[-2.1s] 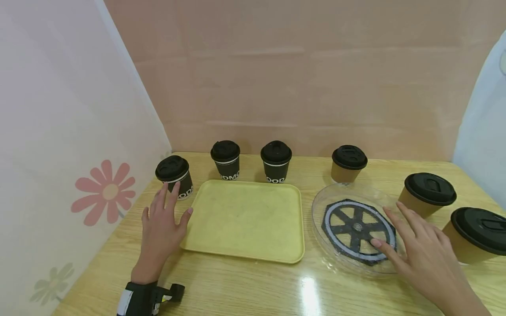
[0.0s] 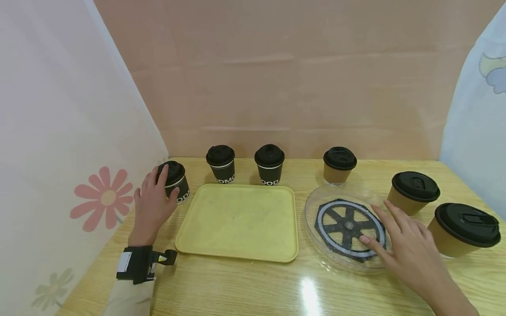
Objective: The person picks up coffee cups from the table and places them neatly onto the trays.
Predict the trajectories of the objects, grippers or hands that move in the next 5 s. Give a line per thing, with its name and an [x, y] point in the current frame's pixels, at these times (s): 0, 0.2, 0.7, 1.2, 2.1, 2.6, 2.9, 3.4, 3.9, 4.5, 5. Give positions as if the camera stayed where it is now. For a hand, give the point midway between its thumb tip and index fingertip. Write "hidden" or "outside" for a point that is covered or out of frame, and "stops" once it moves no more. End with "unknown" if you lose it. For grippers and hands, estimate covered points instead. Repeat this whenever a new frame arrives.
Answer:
black coffee cup with lid: [174, 182] [174, 182] [174, 182] [174, 182] [174, 182] [174, 181] [174, 181] [175, 181] [180, 176] [191, 179] [201, 184]
left hand: [172, 178] [174, 174] [177, 175] [176, 175] [176, 175] [176, 175] [176, 175] [173, 176] [177, 171] [189, 173] [200, 178]

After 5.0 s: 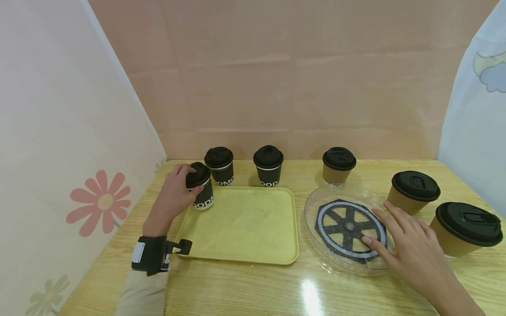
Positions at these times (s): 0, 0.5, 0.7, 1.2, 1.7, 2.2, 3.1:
black coffee cup with lid: [200, 186] [207, 188] [211, 188] stops
left hand: [199, 180] [208, 183] [212, 184] [214, 186] [214, 186] [215, 185] [229, 153]
right hand: [375, 226] [375, 226] [375, 226] [376, 226] [376, 225] [375, 226] [368, 235]

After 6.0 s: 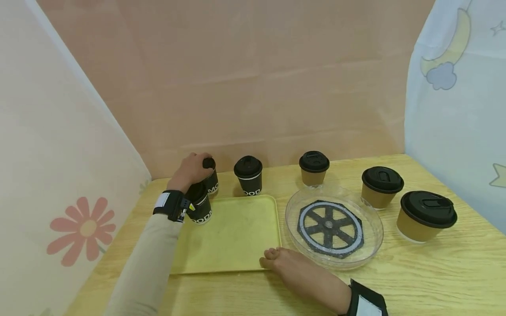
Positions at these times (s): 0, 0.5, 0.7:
black coffee cup with lid: [207, 176] [219, 163] [220, 161]
left hand: [213, 162] [226, 154] [229, 155]

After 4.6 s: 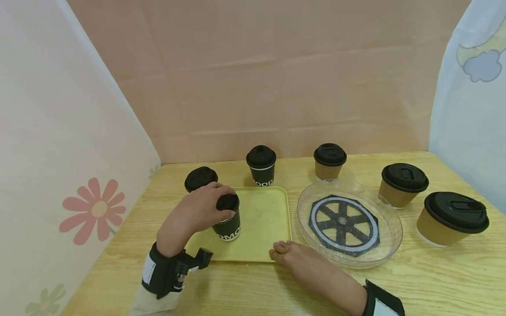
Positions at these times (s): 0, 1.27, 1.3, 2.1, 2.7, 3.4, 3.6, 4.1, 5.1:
left hand: [236, 206] [215, 193] [214, 193] [196, 180] [188, 190] [194, 224] [192, 226] [193, 230] [195, 232]
right hand: [283, 261] [285, 262] [285, 262] [283, 261] [286, 260] [285, 261] [285, 261] [286, 261] [268, 224]

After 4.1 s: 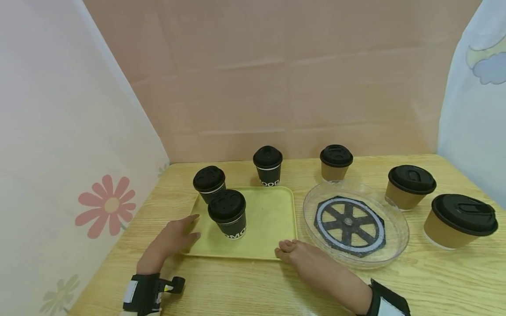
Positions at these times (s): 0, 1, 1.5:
right hand: [291, 259] [274, 223] [264, 172]

